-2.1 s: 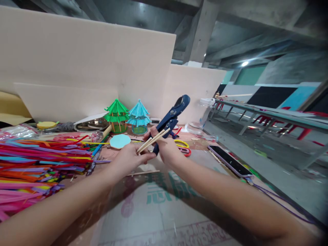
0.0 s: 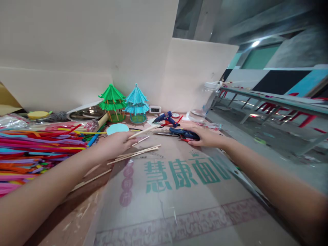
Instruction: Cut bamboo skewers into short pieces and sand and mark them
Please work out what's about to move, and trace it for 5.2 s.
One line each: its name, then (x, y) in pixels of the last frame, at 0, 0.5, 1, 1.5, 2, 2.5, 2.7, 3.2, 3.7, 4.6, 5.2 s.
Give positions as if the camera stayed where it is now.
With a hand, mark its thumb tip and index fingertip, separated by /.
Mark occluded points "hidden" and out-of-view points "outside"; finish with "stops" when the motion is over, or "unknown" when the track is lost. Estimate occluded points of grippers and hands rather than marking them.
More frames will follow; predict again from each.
bunch of bamboo skewers: (141, 133) (139, 143) (141, 144) (134, 146) stops
yellow sandpaper sheet: (102, 121) (102, 121) (102, 121) (103, 118) (107, 114) (147, 158) (155, 175) (160, 169) (164, 168) stops
single bamboo skewer: hidden hidden hidden (125, 159) (123, 160) (181, 139) (211, 128) (186, 141) (174, 139) (172, 139) (177, 138)
left hand: (136, 141)/(135, 143) (136, 151)/(133, 146) (138, 146)/(136, 144) (107, 119)/(101, 115) (102, 108)/(98, 110) (140, 137)/(136, 141) (146, 153)/(146, 154) (150, 166)/(150, 159) (156, 178)/(159, 166) stops
right hand: (189, 143)/(182, 129) (169, 149)/(165, 146) (157, 155)/(153, 152) (157, 154)/(154, 151) (144, 162)/(141, 157) unknown

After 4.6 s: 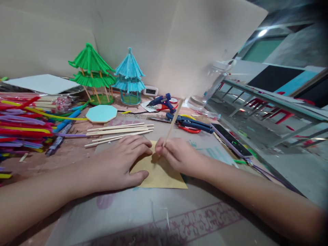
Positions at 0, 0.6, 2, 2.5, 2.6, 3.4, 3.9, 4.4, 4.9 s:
single bamboo skewer: (172, 126) (178, 125) (172, 136) (174, 136) (174, 135) (174, 135) (172, 135) (171, 136) (170, 136)
left hand: (146, 172)/(151, 158) (147, 172)/(152, 155) (150, 163)/(148, 162) (147, 156)/(148, 163) (149, 159)/(149, 164) (146, 159)/(149, 166) (146, 160)/(151, 167) (146, 162)/(152, 168) (146, 163)/(151, 170)
right hand: (157, 155)/(155, 163) (164, 132)/(163, 143) (159, 141)/(163, 147) (160, 142)/(164, 146) (160, 141)/(164, 146) (159, 141)/(163, 146) (158, 142)/(162, 147) stops

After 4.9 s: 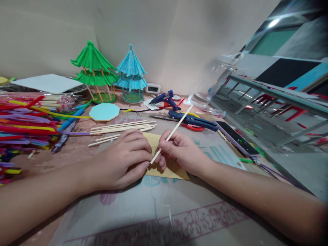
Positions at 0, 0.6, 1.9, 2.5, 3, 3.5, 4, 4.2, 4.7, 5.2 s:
single bamboo skewer: (172, 134) (190, 121) (173, 148) (173, 125) (179, 124) (170, 134) (174, 133) (172, 134) stops
left hand: (147, 161)/(153, 167) (151, 163)/(157, 155) (150, 166)/(156, 151) (149, 166)/(155, 149) (150, 165)/(157, 150) (152, 159)/(152, 158) (149, 156)/(152, 162) (148, 155)/(150, 163) (148, 159)/(154, 165) (148, 155)/(152, 156)
right hand: (159, 142)/(162, 146) (163, 142)/(164, 152) (158, 158)/(157, 166) (161, 157)/(159, 165) (167, 131)/(166, 139) (162, 138)/(160, 143) stops

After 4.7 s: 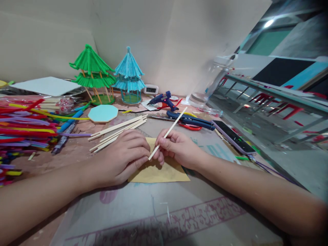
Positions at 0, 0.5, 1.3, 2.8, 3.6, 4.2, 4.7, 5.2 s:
single bamboo skewer: (168, 134) (168, 134) (168, 134) (173, 131) (172, 130) (172, 129) (171, 132) (174, 130)
left hand: (146, 158)/(152, 164) (146, 154)/(150, 155) (145, 156)/(147, 159) (152, 161)/(150, 166) (148, 157)/(150, 164) (146, 156)/(148, 159) (143, 152)/(144, 156) (146, 151)/(144, 154)

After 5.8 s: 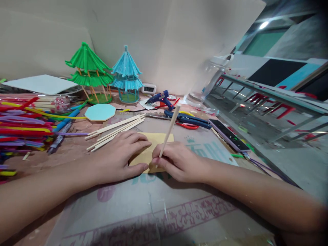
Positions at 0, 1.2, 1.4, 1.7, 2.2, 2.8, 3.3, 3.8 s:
single bamboo skewer: (168, 137) (170, 126) (180, 117) (173, 127) (167, 130) (183, 115) (165, 138) (164, 141)
left hand: (146, 166)/(153, 149) (145, 165)/(149, 147) (145, 165)/(149, 146) (144, 165)/(149, 146) (147, 155)/(149, 153) (143, 156)/(153, 151) (146, 159)/(150, 156) (145, 160)/(150, 156)
right hand: (155, 157)/(157, 162) (161, 144)/(163, 149) (166, 125)/(169, 132) (168, 127)/(167, 135) (161, 135)/(158, 140) (165, 131)/(164, 141) (151, 162)/(150, 171) (151, 161)/(150, 170)

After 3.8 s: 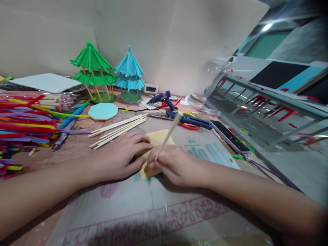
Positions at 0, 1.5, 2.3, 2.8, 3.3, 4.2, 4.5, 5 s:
yellow sandpaper sheet: (158, 154) (158, 154) (158, 154) (153, 151) (141, 149) (147, 153) (152, 153) (159, 153)
single bamboo skewer: (166, 140) (170, 124) (168, 127) (173, 118) (160, 122) stops
left hand: (148, 158)/(152, 155) (147, 157)/(153, 153) (143, 144)/(148, 144) (134, 140)/(136, 142) (122, 140)/(116, 137) (140, 160)/(150, 149) (148, 153)/(152, 149) (146, 157)/(149, 152)
right hand: (154, 160)/(152, 168) (160, 131)/(160, 138) (161, 132)/(160, 138) (173, 119)/(171, 121) (171, 124)/(168, 117) (179, 113)/(173, 129) (177, 118)/(170, 131) (181, 112)/(175, 127)

